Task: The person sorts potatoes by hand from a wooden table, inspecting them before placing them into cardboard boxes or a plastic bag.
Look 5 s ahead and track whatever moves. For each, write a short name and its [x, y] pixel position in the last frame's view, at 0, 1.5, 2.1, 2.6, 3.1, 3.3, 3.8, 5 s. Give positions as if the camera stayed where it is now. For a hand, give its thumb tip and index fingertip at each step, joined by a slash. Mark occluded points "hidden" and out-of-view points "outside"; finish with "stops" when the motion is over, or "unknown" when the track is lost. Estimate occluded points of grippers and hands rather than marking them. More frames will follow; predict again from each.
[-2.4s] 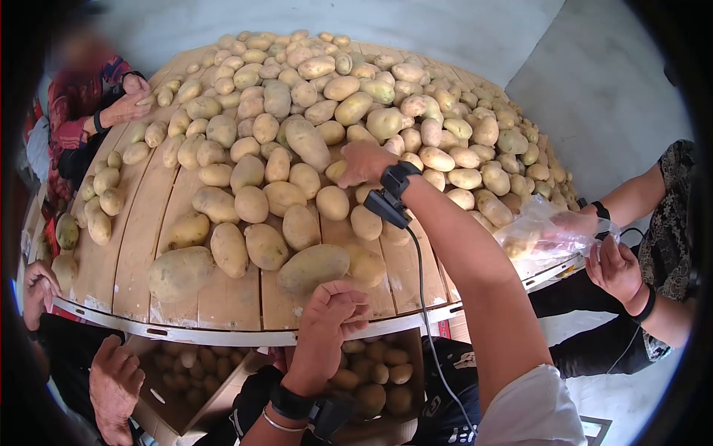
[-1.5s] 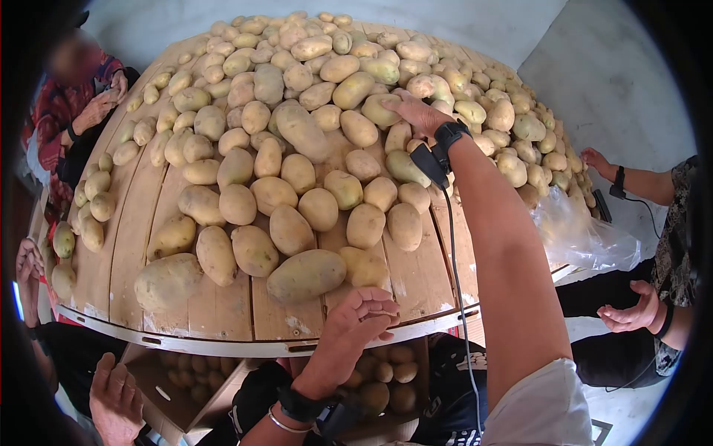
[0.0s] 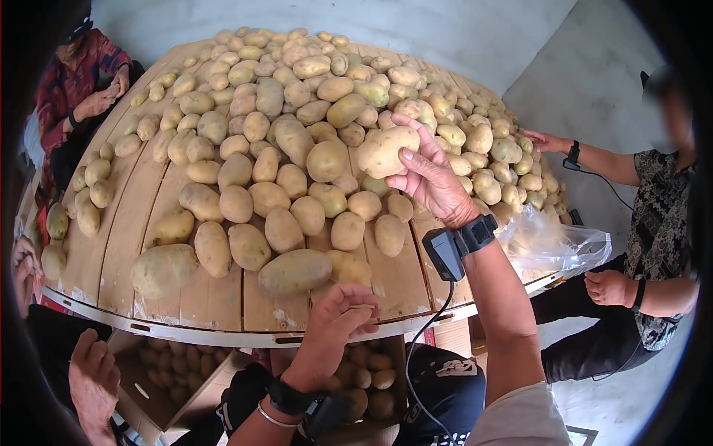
large oval yellow potato: [388, 152] [348, 266] [289, 283] [276, 285] [273, 271] [275, 269] [283, 318] [325, 302]
green-tinged oval potato: [346, 109] [346, 109] [346, 109] [346, 109] [331, 88] [336, 98] [418, 177] [436, 262]
left hand: [365, 311]/[370, 294] [333, 302]/[307, 253] [277, 273]/[266, 233] [239, 271]/[293, 259] [241, 273]/[301, 269] [248, 266]/[302, 262] [247, 294]/[296, 288] [314, 304]/[328, 278]
right hand: [399, 153]/[391, 123] [367, 271]/[351, 203] [321, 295]/[288, 248] [343, 104]/[348, 77] [329, 102]/[342, 73] [334, 113]/[347, 92] [436, 166]/[401, 160] [433, 280]/[452, 247]

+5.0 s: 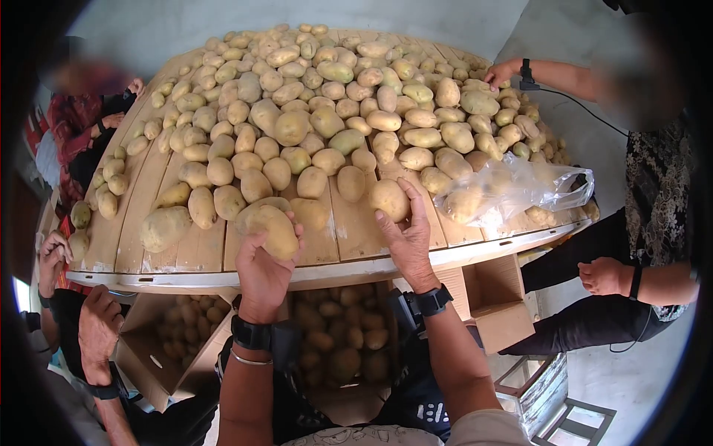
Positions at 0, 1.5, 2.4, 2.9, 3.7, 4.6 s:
large oval yellow potato: [273, 231] [359, 241] [392, 214] [382, 204] [359, 212] [359, 212]
green-tinged oval potato: [389, 201] [349, 221] stops
left hand: [258, 228]/[275, 211] [322, 233]/[334, 222] [335, 264]/[333, 227] [290, 236]/[283, 219] [329, 253]/[331, 241] [332, 261]/[332, 237]
right hand: [378, 213]/[395, 181] [339, 261]/[348, 219] [358, 228]/[399, 183] [383, 222]/[393, 194] [346, 233]/[361, 203] [356, 234]/[365, 215]

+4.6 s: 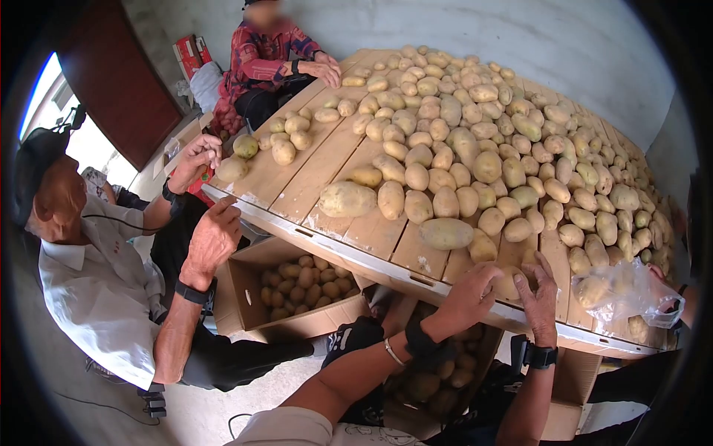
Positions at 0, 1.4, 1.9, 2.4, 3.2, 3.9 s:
large oval yellow potato: [533, 263] [533, 263] [523, 279] [528, 287] [494, 334] [439, 406]
green-tinged oval potato: [509, 283] [509, 283] [486, 272] [484, 286] hidden hidden
left hand: [491, 294]/[501, 274] [487, 290]/[485, 279] [495, 291]/[486, 258] [494, 301]/[495, 268] [420, 234]/[423, 232] [423, 233]/[425, 233]
right hand: [515, 280]/[525, 267] [536, 261]/[534, 251] [506, 282]/[513, 260] [525, 282]/[532, 272] [505, 334]/[494, 308] [462, 343]/[463, 338]

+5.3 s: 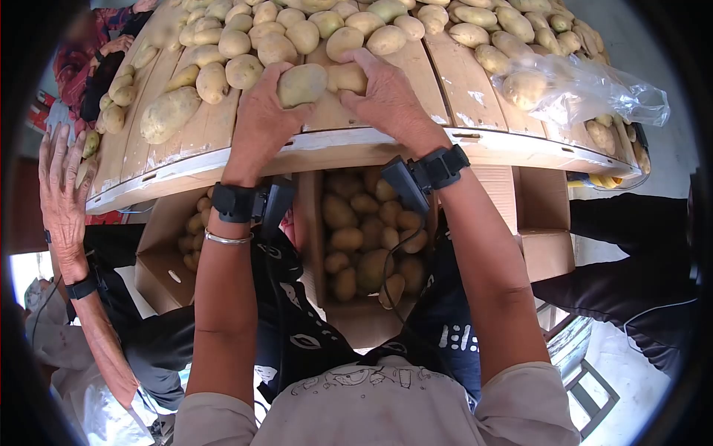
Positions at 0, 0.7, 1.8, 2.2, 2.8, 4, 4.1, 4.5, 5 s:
long greyish potato: [302, 85] [386, 237] hidden hidden hidden hidden hidden hidden hidden
lumpy yellow potato: [348, 78] [455, 67] hidden hidden hidden hidden hidden hidden hidden
large round potato: outside outside outside outside outside [292, 27] [291, 26] [306, 22] [306, 22]
left hand: [312, 103]/[295, 69] [376, 255]/[387, 222] [274, 80]/[277, 79] [257, 89]/[256, 89] [248, 103]/[240, 102] [269, 99]/[266, 86] [291, 102]/[274, 81] [333, 112]/[336, 68] [300, 102]/[275, 82]
right hand: [346, 92]/[345, 62] [488, 57]/[451, 54] [374, 163]/[373, 149] [372, 153]/[369, 150] [372, 86]/[368, 71] [274, 7]/[291, 15] [276, 9]/[295, 18] outside/[325, 2] unknown

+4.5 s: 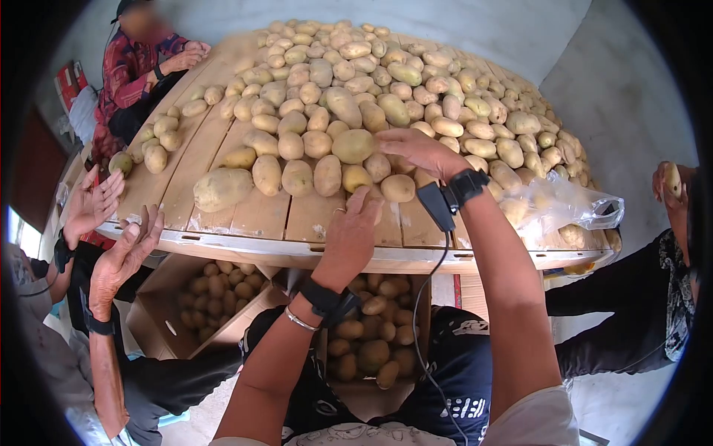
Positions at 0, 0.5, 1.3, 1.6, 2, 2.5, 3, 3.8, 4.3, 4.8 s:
left hand: [374, 232]/[383, 198] [352, 221]/[335, 199] [346, 219]/[338, 209] [346, 218]/[339, 208] [343, 218]/[337, 206] [341, 219]/[335, 211] [344, 220]/[338, 213] [350, 222]/[342, 217] [341, 217]/[333, 213] [348, 220]/[341, 212]
right hand: [383, 140]/[379, 135] [627, 386]/[623, 370] [600, 381]/[597, 374] [603, 396]/[602, 388] unknown

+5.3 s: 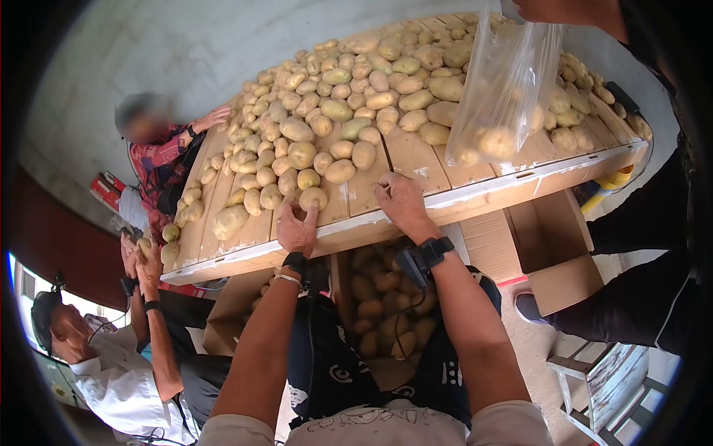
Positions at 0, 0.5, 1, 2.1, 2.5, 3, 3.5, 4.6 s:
large round potato: [301, 155] [301, 155] [301, 155] [301, 155] [311, 148] [304, 159] [306, 160] [328, 163]
small rounded tan potato: [313, 200] [309, 207] [276, 204] [298, 201] [293, 200] [292, 198] [301, 201] hidden
left hand: [315, 203]/[297, 202] [319, 211]/[296, 204] [259, 199]/[275, 200] [295, 198]/[299, 196] [291, 198]/[296, 195] [289, 195]/[294, 193] [308, 209]/[285, 193] [314, 193]/[297, 174]
right hand: [377, 187]/[383, 189] [371, 186]/[372, 171] [344, 182]/[345, 157] [299, 148]/[318, 140] [306, 149]/[320, 139] [302, 159]/[314, 148] [302, 169]/[325, 153] [329, 210]/[328, 177]

